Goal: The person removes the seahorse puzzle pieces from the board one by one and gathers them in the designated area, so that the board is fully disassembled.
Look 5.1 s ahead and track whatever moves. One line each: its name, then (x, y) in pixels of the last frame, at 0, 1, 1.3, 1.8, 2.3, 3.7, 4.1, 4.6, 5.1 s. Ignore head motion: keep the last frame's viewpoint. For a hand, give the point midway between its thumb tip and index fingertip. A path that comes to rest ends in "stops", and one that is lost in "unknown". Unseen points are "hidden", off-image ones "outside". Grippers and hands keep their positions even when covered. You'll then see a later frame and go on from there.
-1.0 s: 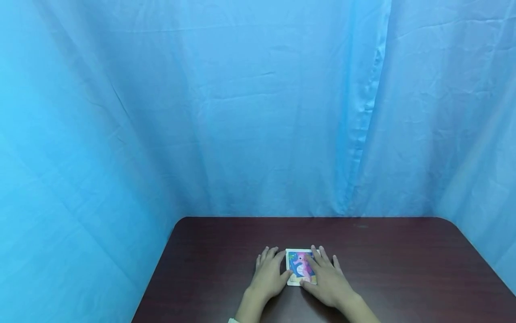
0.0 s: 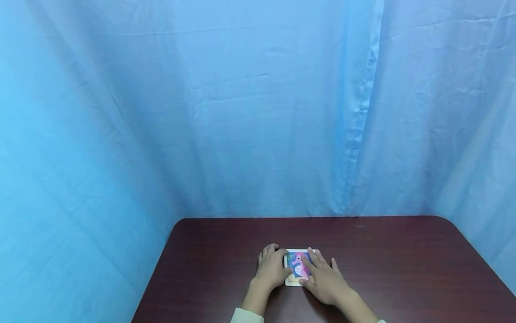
blue and green corner puzzle piece: (292, 257) (292, 257) (292, 256) (291, 256) (292, 255) (276, 254) (266, 255) (257, 257) (251, 257)
left hand: (294, 259) (296, 258) (296, 258) (295, 258) (296, 253) (279, 250) (270, 250) (261, 251) (255, 251)

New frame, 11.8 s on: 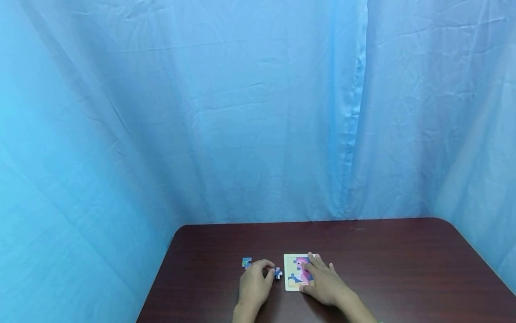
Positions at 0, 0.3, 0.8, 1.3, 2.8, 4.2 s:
blue and white puzzle piece: (277, 273) (273, 272) (269, 272) (263, 275) (246, 275) hidden
left hand: (278, 267) (274, 265) (270, 265) (265, 269) (247, 268) (272, 272)

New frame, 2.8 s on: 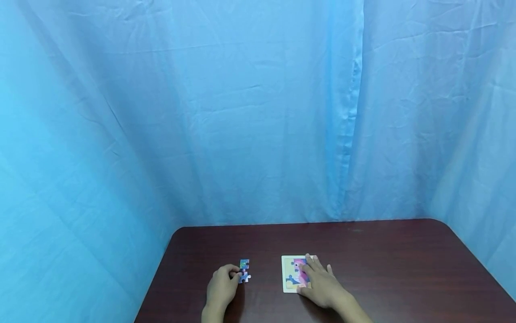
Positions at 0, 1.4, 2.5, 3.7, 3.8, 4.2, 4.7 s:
left hand: (245, 270) (270, 274) (291, 279) (296, 279) stops

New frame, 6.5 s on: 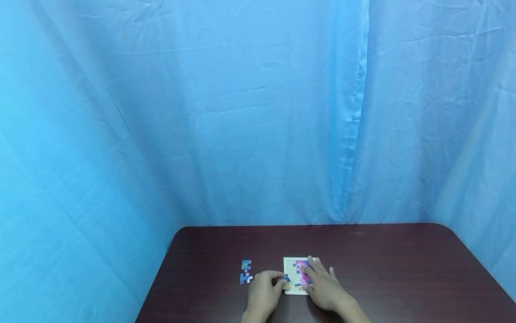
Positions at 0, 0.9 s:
blue and yellow corner puzzle piece: (286, 283) (272, 287)
left hand: (290, 277) (275, 282)

